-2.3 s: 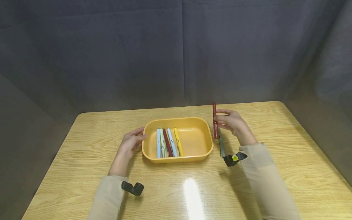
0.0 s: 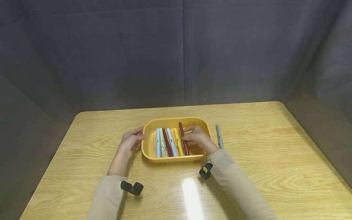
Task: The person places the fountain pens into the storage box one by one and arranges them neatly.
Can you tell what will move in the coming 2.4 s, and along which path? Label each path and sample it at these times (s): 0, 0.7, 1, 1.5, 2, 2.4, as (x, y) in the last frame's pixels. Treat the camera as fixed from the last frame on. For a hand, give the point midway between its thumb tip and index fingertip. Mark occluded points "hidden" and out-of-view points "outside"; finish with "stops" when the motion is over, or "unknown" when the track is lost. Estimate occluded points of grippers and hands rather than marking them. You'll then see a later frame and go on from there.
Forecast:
right hand: (184, 134) (183, 136) (183, 137) (183, 137) (188, 129) (202, 118)

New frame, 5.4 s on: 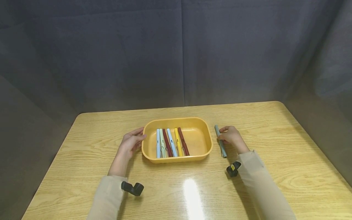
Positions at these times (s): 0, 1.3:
gray-green fountain pen: (221, 141) (224, 130)
right hand: (217, 134) (221, 123)

